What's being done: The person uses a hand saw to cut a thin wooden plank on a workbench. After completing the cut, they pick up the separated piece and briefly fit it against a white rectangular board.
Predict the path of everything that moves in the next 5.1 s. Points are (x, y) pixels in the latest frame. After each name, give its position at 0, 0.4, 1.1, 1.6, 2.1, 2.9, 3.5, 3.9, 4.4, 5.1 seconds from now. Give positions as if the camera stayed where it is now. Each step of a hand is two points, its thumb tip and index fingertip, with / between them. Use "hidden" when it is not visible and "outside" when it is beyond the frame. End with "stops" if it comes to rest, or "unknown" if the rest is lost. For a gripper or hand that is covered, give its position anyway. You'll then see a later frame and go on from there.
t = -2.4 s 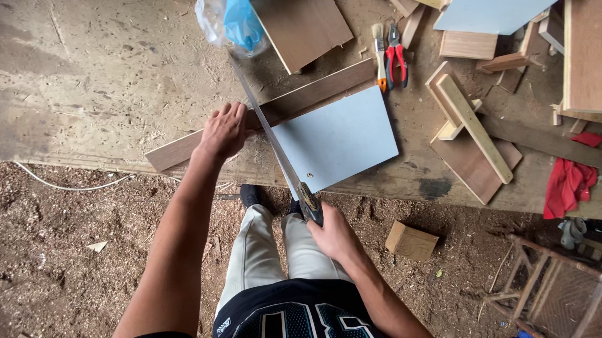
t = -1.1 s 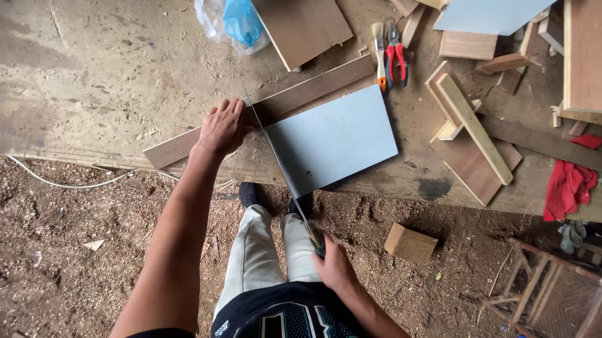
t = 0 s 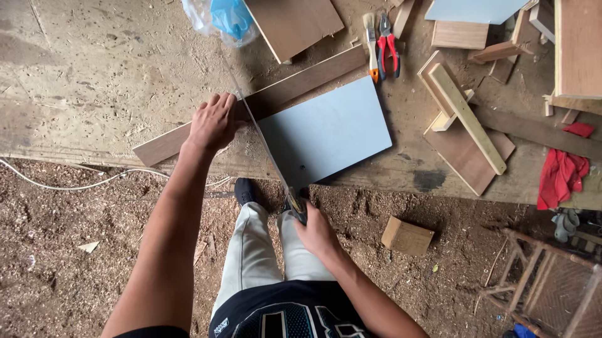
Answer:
hand saw with black and yellow handle: (269, 153) (272, 159) (283, 182) (283, 181) (277, 162) (283, 182) (270, 155) (280, 172) (268, 151) (272, 178)
long thin wooden plank: (250, 105) (252, 106) (251, 106) (254, 105) (250, 100) (246, 105) (249, 99) (248, 101) (242, 100) (236, 107)
left hand: (247, 125)/(232, 101) (247, 121)/(234, 98) (247, 126)/(231, 102) (245, 122)/(231, 105) (242, 120)/(231, 96) (245, 121)/(228, 103) (245, 120)/(229, 97) (233, 116)/(228, 96) stops
right hand: (295, 223)/(298, 214) (300, 231)/(302, 223) (308, 243)/(310, 225) (312, 255)/(314, 235) (307, 236)/(309, 231) (311, 247)/(313, 230) (301, 227)/(302, 219) (308, 240)/(308, 220) (302, 226)/(303, 216) (300, 244)/(301, 228)

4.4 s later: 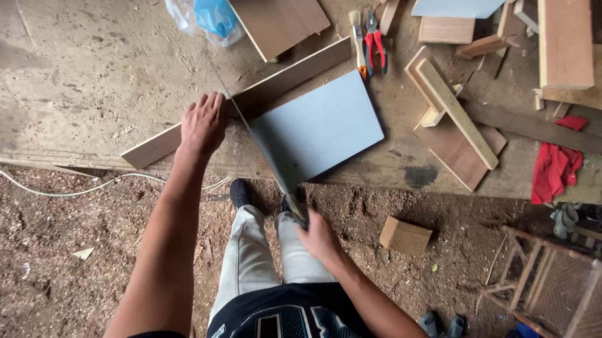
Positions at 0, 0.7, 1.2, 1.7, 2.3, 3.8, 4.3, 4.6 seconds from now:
hand saw with black and yellow handle: (264, 154) (268, 181) (271, 182) (270, 174) (266, 163) (257, 153) (256, 149) (271, 176)
right hand: (299, 229)/(300, 219) (297, 247)/(298, 231) (304, 248)/(305, 238) (305, 242)/(304, 230) (297, 232)/(297, 219) (290, 221)/(292, 215) (291, 221)/(293, 215) (301, 240)/(302, 222)

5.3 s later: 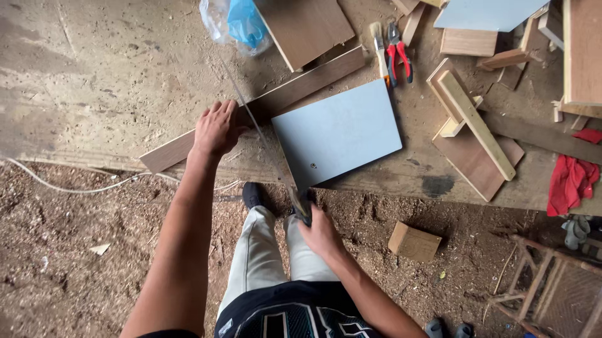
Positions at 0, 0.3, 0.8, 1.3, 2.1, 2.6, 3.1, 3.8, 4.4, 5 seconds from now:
hand saw with black and yellow handle: (269, 151) (274, 161) (270, 159) (277, 179) (266, 146) (269, 147) (273, 154) (277, 165) (273, 162) (271, 157)
right hand: (302, 223)/(303, 217) (304, 229)/(306, 221) (300, 232)/(302, 224) (308, 253)/(311, 238) (299, 222)/(301, 217) (299, 216)/(300, 206) (302, 230)/(304, 198) (300, 229)/(307, 204) (299, 231)/(303, 205) (295, 225)/(303, 201)

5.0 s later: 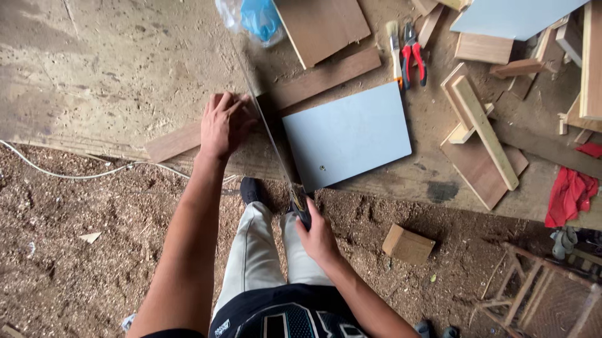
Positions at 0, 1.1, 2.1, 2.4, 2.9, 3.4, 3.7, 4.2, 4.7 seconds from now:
hand saw with black and yellow handle: (277, 150) (282, 156) (278, 155) (285, 170) (282, 161) (282, 166) (283, 164) (287, 171) (288, 167)
right hand: (299, 220)/(308, 197) (305, 232)/(311, 211) (304, 234)/(310, 210) (309, 238)/(314, 214) (308, 235)/(314, 213) (306, 238)/(313, 214) (307, 237)/(316, 214) (312, 244)/(319, 218) (314, 243)/(320, 220)

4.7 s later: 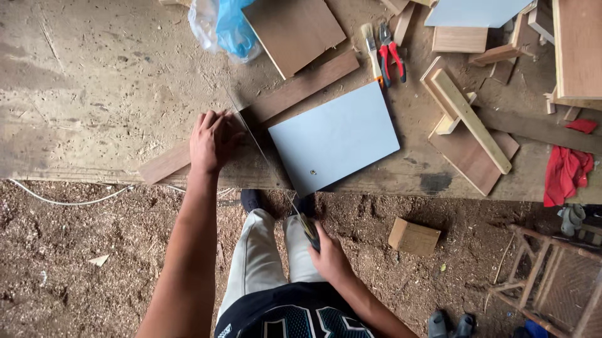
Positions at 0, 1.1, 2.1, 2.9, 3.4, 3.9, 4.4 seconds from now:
hand saw with black and yellow handle: (279, 175) (280, 176) (278, 178) (274, 172) (274, 177) (273, 177) (281, 188)

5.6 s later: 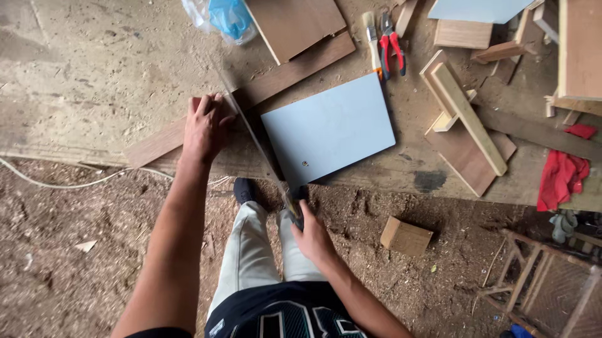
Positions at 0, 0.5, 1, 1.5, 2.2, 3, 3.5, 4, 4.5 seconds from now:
hand saw with black and yellow handle: (264, 153) (266, 153) (271, 175) (267, 155) (276, 172) (269, 156) (274, 157) (276, 167) (284, 176)
left hand: (231, 119)/(220, 96) (235, 118)/(223, 96) (234, 116)/(220, 94) (233, 115)/(220, 91) (236, 118)/(223, 95) (234, 118)/(221, 94) (231, 115)/(220, 92) (227, 116)/(218, 92) (233, 130)/(220, 111)
right hand: (294, 228)/(301, 206) (297, 235)/(307, 208) (300, 252)/(309, 227) (295, 230)/(306, 204) (306, 239)/(315, 213) (299, 234)/(307, 210) (304, 240)/(314, 214) (307, 238)/(314, 213) (324, 243)/(329, 215)

